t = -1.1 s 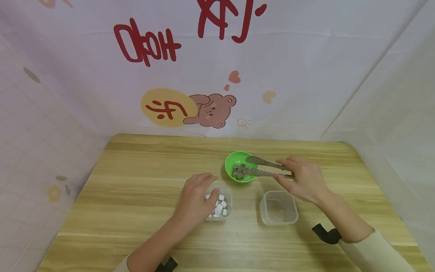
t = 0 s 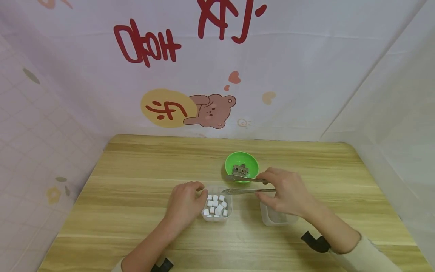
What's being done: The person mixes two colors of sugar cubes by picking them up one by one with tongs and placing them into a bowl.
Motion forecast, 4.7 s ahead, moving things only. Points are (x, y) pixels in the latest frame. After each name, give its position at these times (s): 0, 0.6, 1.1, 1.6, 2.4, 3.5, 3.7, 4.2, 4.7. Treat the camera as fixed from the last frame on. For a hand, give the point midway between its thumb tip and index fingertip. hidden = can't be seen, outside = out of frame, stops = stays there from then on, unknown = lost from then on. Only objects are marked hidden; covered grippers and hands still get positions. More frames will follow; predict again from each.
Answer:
metal tongs: (248, 185) (234, 192) (229, 199) (227, 202) (225, 203) (255, 160) (255, 160) (251, 164) (239, 179)
right hand: (258, 188) (244, 195) (244, 199) (242, 199) (244, 198) (265, 164) (266, 164) (263, 168) (251, 182)

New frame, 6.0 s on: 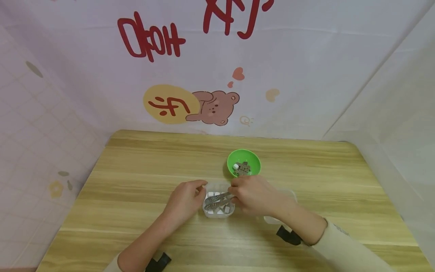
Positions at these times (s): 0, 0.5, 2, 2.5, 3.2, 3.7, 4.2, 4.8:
metal tongs: (222, 200) (221, 198) (237, 176) (263, 162) (258, 167) (236, 187) (225, 196) (222, 196)
white sugar cube: hidden hidden (220, 181) (245, 161) (248, 175) stops
right hand: (236, 200) (237, 198) (253, 179) (276, 168) (272, 171) (253, 188) (240, 196) (236, 198)

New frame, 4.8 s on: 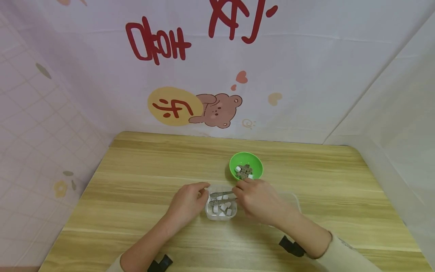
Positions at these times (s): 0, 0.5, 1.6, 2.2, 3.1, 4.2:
metal tongs: (225, 197) (223, 198) (249, 170) (266, 165) (241, 184) (227, 195)
white sugar cube: hidden hidden (234, 172) (246, 174) stops
right hand: (238, 199) (238, 200) (265, 174) (279, 170) (256, 187) (239, 198)

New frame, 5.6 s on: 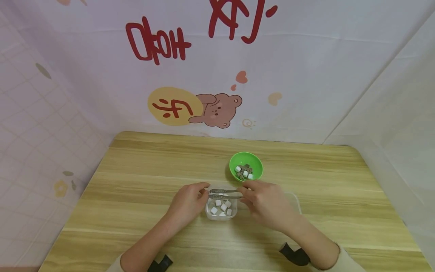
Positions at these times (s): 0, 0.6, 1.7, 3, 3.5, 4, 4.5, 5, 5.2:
metal tongs: (228, 194) (255, 173) (240, 188) (222, 202) (226, 197) (249, 176) (266, 160) (264, 160) (260, 162)
white sugar cube: (213, 194) hidden (240, 177) stops
white sugar cube: (213, 210) (213, 210) (213, 210) hidden (215, 203) (227, 179) (247, 160) (243, 163) (243, 163)
right hand: (241, 196) (269, 179) (256, 189) (234, 195) (240, 192) (262, 177) (279, 166) (277, 166) (273, 168)

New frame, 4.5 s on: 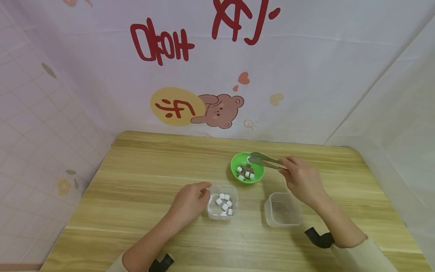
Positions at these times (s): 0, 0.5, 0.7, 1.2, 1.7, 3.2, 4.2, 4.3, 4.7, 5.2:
metal tongs: (267, 161) (265, 160) (262, 163) (248, 177) (234, 190) (231, 191) (263, 164) (263, 163) (259, 164) (250, 175)
white sugar cube: (219, 202) (219, 202) (219, 202) (219, 202) (219, 202) (220, 195) (248, 165) stops
right hand: (281, 166) (279, 167) (275, 168) (264, 179) (252, 187) (249, 185) (278, 166) (279, 166) (275, 167) (263, 176)

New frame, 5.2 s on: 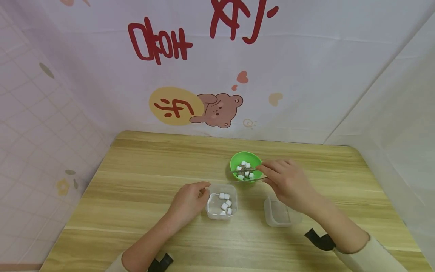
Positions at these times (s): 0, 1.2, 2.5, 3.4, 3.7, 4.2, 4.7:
metal tongs: (249, 175) (226, 204) (226, 198) (260, 164) (264, 160) (258, 164) (246, 177)
white sugar cube: (215, 215) hidden (216, 205) (244, 166) (244, 171) (244, 171) hidden
right hand: (262, 175) (240, 196) (243, 191) (276, 164) (278, 163) (272, 168) (258, 178)

